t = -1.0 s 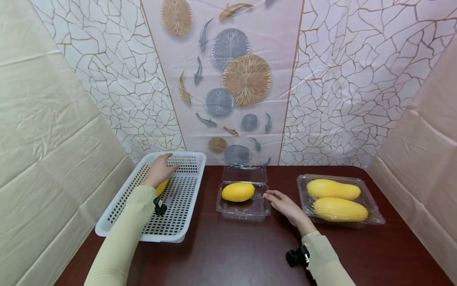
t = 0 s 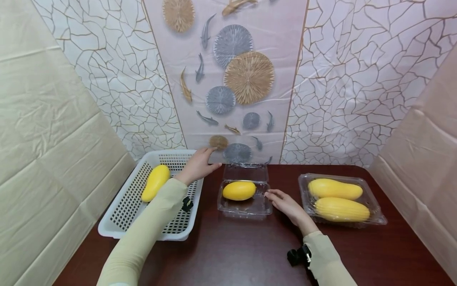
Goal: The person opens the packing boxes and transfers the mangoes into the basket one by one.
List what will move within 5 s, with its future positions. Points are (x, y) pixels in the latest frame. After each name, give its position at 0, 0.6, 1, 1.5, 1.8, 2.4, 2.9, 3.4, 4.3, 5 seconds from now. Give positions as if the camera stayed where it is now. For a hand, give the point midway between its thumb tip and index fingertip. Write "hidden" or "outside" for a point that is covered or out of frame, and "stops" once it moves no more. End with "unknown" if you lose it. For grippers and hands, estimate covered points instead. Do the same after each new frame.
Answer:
small yellow mango: (239, 190) (239, 190) (239, 190) (239, 190) (240, 191) (239, 199) (239, 202) (240, 201) (243, 189) (239, 172)
left hand: (224, 155) (248, 153) (258, 164) (258, 181) (256, 188) (254, 197) (251, 203) (251, 203) (254, 191) (249, 173)

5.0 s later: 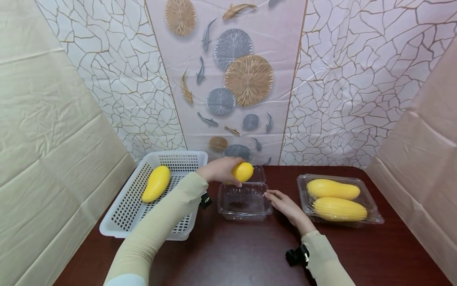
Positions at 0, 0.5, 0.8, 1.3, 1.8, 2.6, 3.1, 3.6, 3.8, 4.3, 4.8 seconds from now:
small yellow mango: (239, 172) (225, 160) (212, 157) (197, 160) (190, 165) (189, 172) (188, 173) (188, 175) (187, 173) stops
left hand: (248, 173) (234, 162) (222, 160) (206, 164) (199, 168) (197, 173) (195, 172) (195, 174) (195, 174) (195, 171) (195, 168)

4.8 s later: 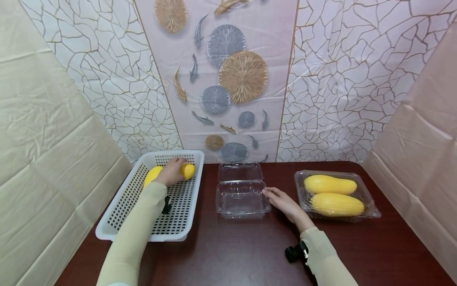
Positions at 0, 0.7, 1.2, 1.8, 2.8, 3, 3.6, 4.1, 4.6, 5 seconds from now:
small clear plastic clamshell box: (243, 193) (240, 193) (232, 195) (224, 197) stops
large clear plastic clamshell box: (336, 195) (336, 195) (336, 195) (336, 195) (336, 195) (336, 195) (335, 195) (323, 196) (302, 199) (298, 197)
long tapered yellow mango: (330, 184) (330, 184) (330, 184) (330, 184) (330, 184) (330, 184) (330, 186) (320, 186) (299, 189) (295, 188)
plump large yellow mango: (337, 204) (337, 204) (337, 204) (337, 204) (337, 204) (337, 204) (337, 206) (325, 206) (305, 209) (301, 207)
left hand: (192, 168) (212, 163) (228, 176) (221, 190) (251, 184) (262, 186) (292, 205) (288, 207) (277, 208) (273, 207)
right hand: (267, 189) (266, 187) (257, 188) (250, 186) (309, 168) (338, 171) (375, 193) (358, 196) (336, 197) (330, 198)

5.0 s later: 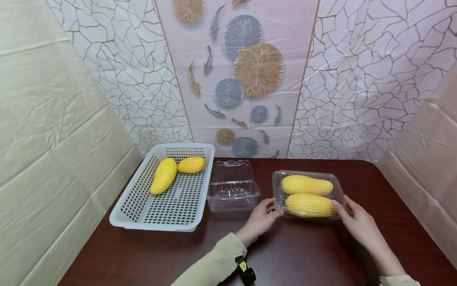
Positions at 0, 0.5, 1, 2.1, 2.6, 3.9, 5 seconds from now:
right hand: (343, 197) (342, 197) (342, 197) (340, 201) (342, 202) (342, 203) (344, 183)

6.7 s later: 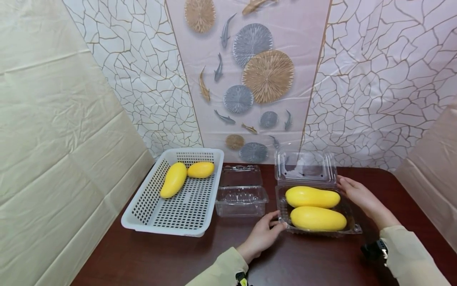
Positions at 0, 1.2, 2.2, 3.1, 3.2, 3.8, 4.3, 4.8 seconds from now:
left hand: (287, 215) (287, 216) (287, 211) (298, 194) (299, 194) (305, 193) (312, 195) (316, 198)
right hand: (341, 176) (348, 194) (344, 201) unknown

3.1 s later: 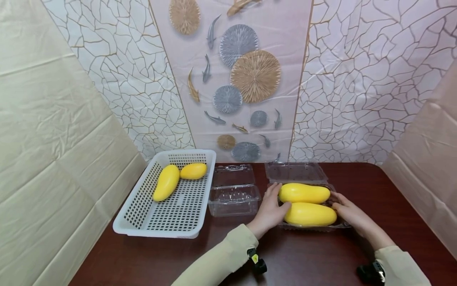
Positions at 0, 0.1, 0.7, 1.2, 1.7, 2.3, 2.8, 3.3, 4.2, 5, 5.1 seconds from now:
long tapered yellow mango: (304, 193) (304, 193) (304, 193) (308, 194) (309, 193) (309, 194) (309, 192) (309, 191) (308, 180) (260, 159) (252, 157)
left hand: (289, 191) (290, 191) (296, 190) (302, 191) (306, 194) (307, 191) (307, 191) (307, 190) (305, 177) (262, 157) (254, 156)

